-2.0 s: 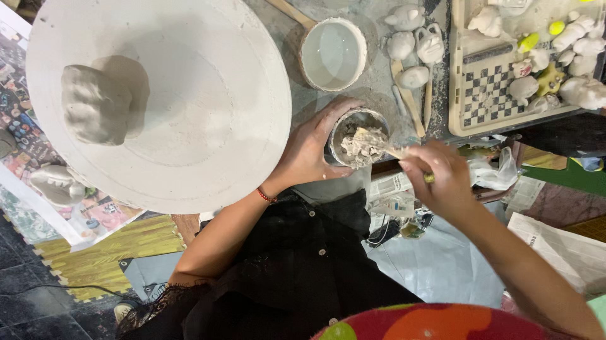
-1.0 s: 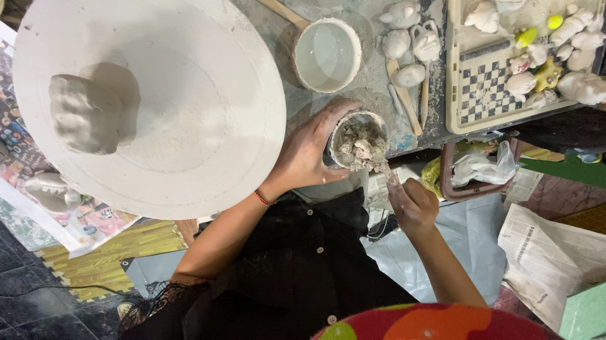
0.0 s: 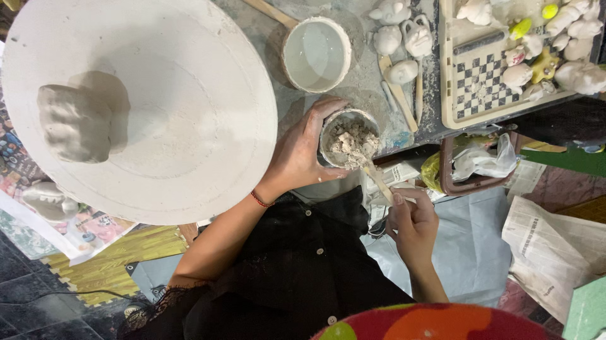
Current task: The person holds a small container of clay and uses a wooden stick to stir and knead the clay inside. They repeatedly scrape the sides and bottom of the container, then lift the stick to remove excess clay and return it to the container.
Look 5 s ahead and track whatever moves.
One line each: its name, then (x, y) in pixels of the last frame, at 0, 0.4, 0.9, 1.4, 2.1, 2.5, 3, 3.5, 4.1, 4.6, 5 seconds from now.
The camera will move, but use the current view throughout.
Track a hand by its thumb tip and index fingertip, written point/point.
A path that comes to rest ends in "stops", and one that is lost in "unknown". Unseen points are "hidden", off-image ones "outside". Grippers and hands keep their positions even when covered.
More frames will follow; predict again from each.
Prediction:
wooden stick: (383, 188) (389, 191) (383, 169) (377, 173) (414, 174) (381, 162) (379, 164) (392, 178) (372, 167) (397, 183) (389, 165)
right hand: (398, 199)/(394, 195) (407, 200)/(400, 197) (394, 185)/(400, 182) (378, 177)/(382, 181) (419, 196)/(427, 197) (382, 173)/(386, 172) (384, 180)/(383, 175) (395, 191)/(399, 191) (390, 167)/(390, 166) (422, 187)/(420, 189) (407, 170)/(406, 172)

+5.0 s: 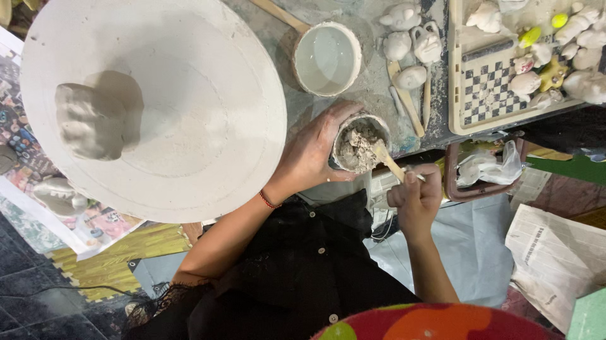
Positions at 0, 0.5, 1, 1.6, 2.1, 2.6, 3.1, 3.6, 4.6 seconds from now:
wooden stick: (395, 168) (379, 154) (414, 175) (378, 192) (379, 190) (368, 188) (400, 184) (387, 174) (389, 188)
left hand: (356, 179)/(356, 107) (357, 173)/(350, 104) (361, 175)/(345, 106) (349, 184)/(357, 125) (352, 180)/(357, 123) (352, 182)/(355, 120) (358, 189)/(353, 120) (361, 180)/(339, 110) (359, 181)/(351, 118)
right hand: (413, 174)/(412, 176) (397, 163)/(397, 164) (429, 177)/(426, 183) (394, 223)/(401, 209) (395, 204)/(398, 197) (384, 189)/(380, 197) (419, 198)/(423, 192) (386, 186)/(390, 186) (393, 206)/(397, 211)

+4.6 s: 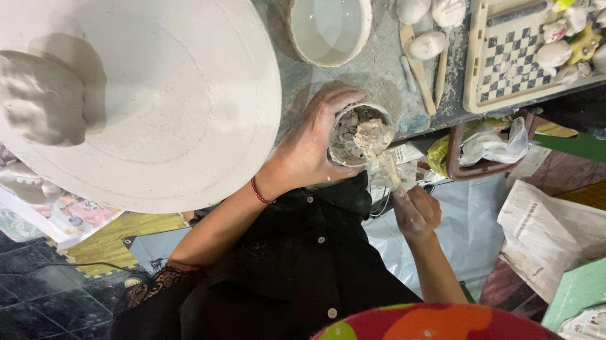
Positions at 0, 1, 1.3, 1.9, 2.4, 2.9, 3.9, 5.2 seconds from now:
wooden stick: (392, 172) (405, 181) (403, 167) (391, 166) (424, 180) (389, 156) (388, 159) (376, 159)
left hand: (363, 168)/(357, 95) (359, 171)/(359, 97) (359, 172)/(357, 95) (361, 168)/(360, 93) (362, 172)/(342, 83) (360, 174)/(365, 96) (364, 164)/(351, 90) (365, 169)/(360, 90)
right hand: (396, 191)/(401, 197) (426, 201)/(430, 198) (420, 193)/(429, 192) (403, 183)/(399, 176) (430, 199)/(445, 201) (409, 185)/(399, 162) (509, 227)/(449, 226) (476, 245)/(409, 227)

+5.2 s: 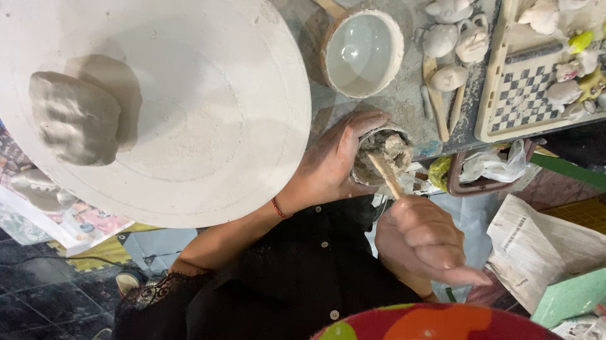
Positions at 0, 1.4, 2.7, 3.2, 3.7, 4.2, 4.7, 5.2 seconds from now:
wooden stick: (390, 180) (370, 164) (393, 168) (375, 174) (383, 177) (373, 176) (389, 174) (372, 172)
left hand: (378, 190)/(381, 117) (381, 187)/(381, 117) (367, 196)/(385, 128) (383, 181)/(378, 116) (383, 183)/(381, 120) (384, 185)/(383, 121) (388, 184)/(386, 116) (382, 184)/(385, 117)
right hand: (486, 273)/(419, 248) (428, 225)/(397, 216) (465, 238)/(417, 226) (460, 255)/(408, 234) (470, 259)/(425, 234) (463, 255)/(410, 237) (525, 220)/(451, 225) (469, 231)/(418, 222)

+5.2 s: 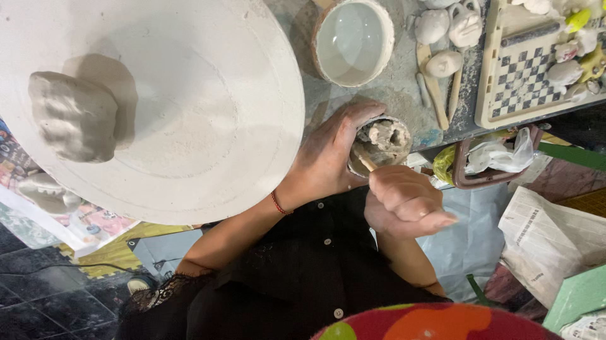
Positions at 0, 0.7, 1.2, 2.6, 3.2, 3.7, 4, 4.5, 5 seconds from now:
wooden stick: (369, 165) (375, 177) (374, 168) (371, 162) (373, 161) (384, 167) (383, 164) (382, 162) (374, 161)
right hand: (466, 220)/(416, 213) (459, 265)/(401, 234) (469, 228)/(420, 212) (454, 202)/(409, 208) (462, 221)/(418, 210) (506, 231)/(442, 221) (498, 190)/(436, 199) (508, 185)/(442, 193) (497, 191)/(436, 194)

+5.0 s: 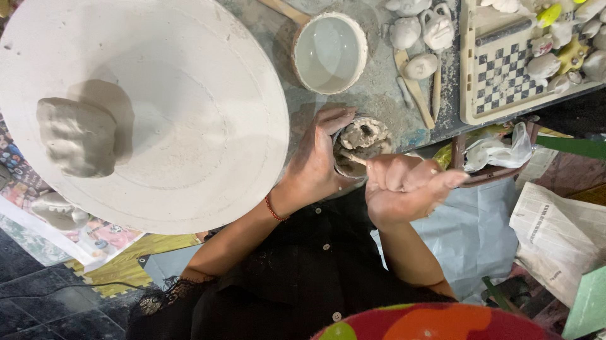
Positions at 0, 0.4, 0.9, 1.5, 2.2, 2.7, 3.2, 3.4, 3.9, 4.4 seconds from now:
wooden stick: (359, 161) (359, 159) (366, 157) (363, 163) (355, 169) (360, 160) (382, 163) (401, 166) (385, 157) (409, 168)
left hand: (369, 175)/(349, 115) (370, 175)/(351, 112) (364, 181)/(370, 114) (371, 182)/(373, 115) (372, 180)/(369, 118) (364, 179)/(369, 116) stops
right hand: (472, 182)/(419, 190) (474, 162)/(418, 178) (459, 201)/(422, 203) (417, 219)/(399, 221) (388, 219)/(375, 219) (412, 200)/(394, 201) (437, 252)/(406, 232) (501, 247)/(442, 238) (431, 233)/(407, 228) (510, 251)/(463, 243)

